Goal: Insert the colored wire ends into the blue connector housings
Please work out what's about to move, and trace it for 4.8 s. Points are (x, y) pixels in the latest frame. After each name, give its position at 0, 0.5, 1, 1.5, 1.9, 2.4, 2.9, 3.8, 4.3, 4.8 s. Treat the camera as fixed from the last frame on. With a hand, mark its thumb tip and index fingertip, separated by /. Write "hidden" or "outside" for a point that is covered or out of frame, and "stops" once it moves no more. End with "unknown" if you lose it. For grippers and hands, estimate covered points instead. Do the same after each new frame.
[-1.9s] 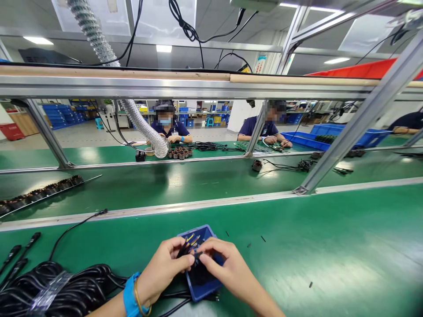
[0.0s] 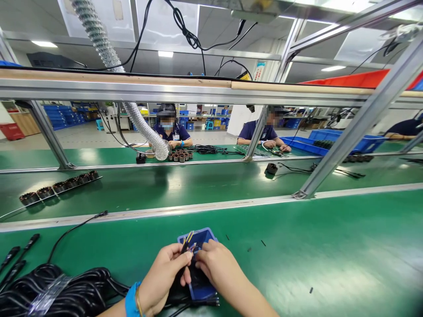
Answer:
bunch of black cables with colored wire ends: (185, 248) (186, 253) (183, 252) (184, 252) (184, 252) (185, 254) (185, 253) (181, 254) (179, 242) (185, 251)
left hand: (196, 250)/(192, 259) (201, 258)/(197, 262) (196, 255)/(194, 261) (197, 253)/(194, 261) (198, 256)/(195, 263) (200, 259)/(195, 266) (197, 258)/(194, 266) (200, 262)/(191, 259) (191, 245)/(192, 250) (201, 255)/(195, 261)
right hand: (199, 260)/(197, 265) (197, 252)/(193, 257) (206, 249)/(200, 252) (201, 248)/(197, 249) (203, 250)/(198, 251) (198, 253)/(195, 259) (200, 251)/(195, 255) (199, 265)/(193, 264) (202, 275)/(201, 287) (196, 270)/(193, 271)

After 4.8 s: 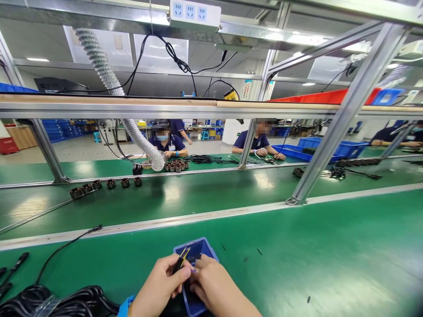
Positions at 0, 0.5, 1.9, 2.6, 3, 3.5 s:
right hand: (193, 284)/(190, 286) (198, 263)/(194, 274) (200, 261)/(197, 270) (203, 260)/(196, 253) (202, 264)/(195, 260) (196, 273)/(187, 272)

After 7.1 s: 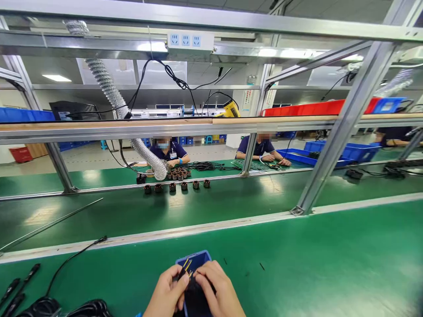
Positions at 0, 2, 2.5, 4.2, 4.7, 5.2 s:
bunch of black cables with colored wire ends: (182, 273) (183, 277) (185, 283) (187, 276) stops
left hand: (193, 275)/(190, 285) (193, 280)/(189, 287) (196, 287)/(190, 295) (190, 284)/(187, 282) unknown

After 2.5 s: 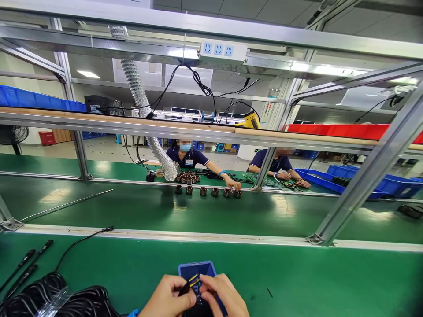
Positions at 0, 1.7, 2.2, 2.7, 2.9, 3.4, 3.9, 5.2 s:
bunch of black cables with colored wire ends: (187, 287) (189, 280) (190, 280) (190, 279) (192, 281) (193, 287) stops
left hand: (199, 294)/(190, 301) (193, 290)/(189, 287) unknown
right hand: (207, 293)/(199, 278) (193, 303)/(194, 296) (189, 288)/(191, 290) (199, 290)/(193, 290) (195, 288)/(191, 289) (196, 283)/(195, 284) (208, 280)/(208, 279) (203, 290)/(204, 289)

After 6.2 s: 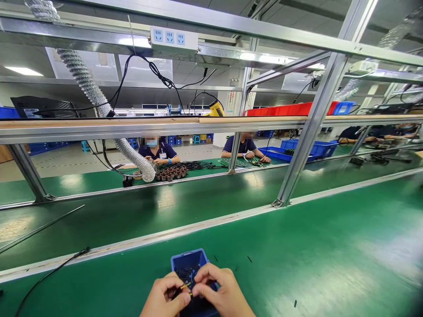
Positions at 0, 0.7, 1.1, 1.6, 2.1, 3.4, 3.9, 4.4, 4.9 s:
bunch of black cables with colored wire ends: (180, 290) (181, 285) (180, 285) (179, 286) (179, 286) (180, 284) (187, 286) (186, 279) (185, 280)
left hand: (192, 293)/(188, 298) (189, 286)/(186, 295) (189, 287)/(185, 296) (190, 288)/(185, 297) (190, 286)/(184, 293) (185, 286)/(181, 289) (188, 281)/(185, 291) (190, 274)/(187, 284) (189, 276)/(185, 285)
right hand: (192, 286)/(193, 286) (198, 269)/(194, 262) (194, 277)/(193, 256) (196, 278)/(194, 266) (191, 288)/(187, 281) outside (187, 282)/(189, 292) (192, 276)/(188, 273) (202, 273)/(195, 269)

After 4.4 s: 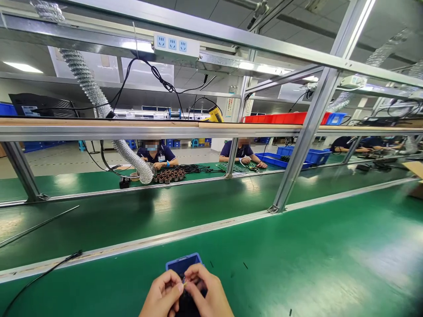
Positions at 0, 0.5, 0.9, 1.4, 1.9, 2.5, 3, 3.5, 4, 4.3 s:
left hand: (186, 280)/(182, 290) (185, 282)/(180, 291) (185, 283)/(179, 291) (186, 282)/(179, 292) (187, 286)/(181, 294) (187, 284)/(181, 297) (187, 287)/(182, 296) (186, 285)/(184, 293) (188, 290)/(184, 298) (188, 290)/(184, 299)
right hand: (187, 282)/(184, 279) (198, 278)/(190, 275) (198, 280)/(192, 280) (198, 282)/(191, 280) (197, 285)/(190, 286) (194, 276)/(196, 276) (192, 279)/(195, 284) (194, 281)/(191, 289) (193, 280)/(193, 285) (196, 285)/(188, 290)

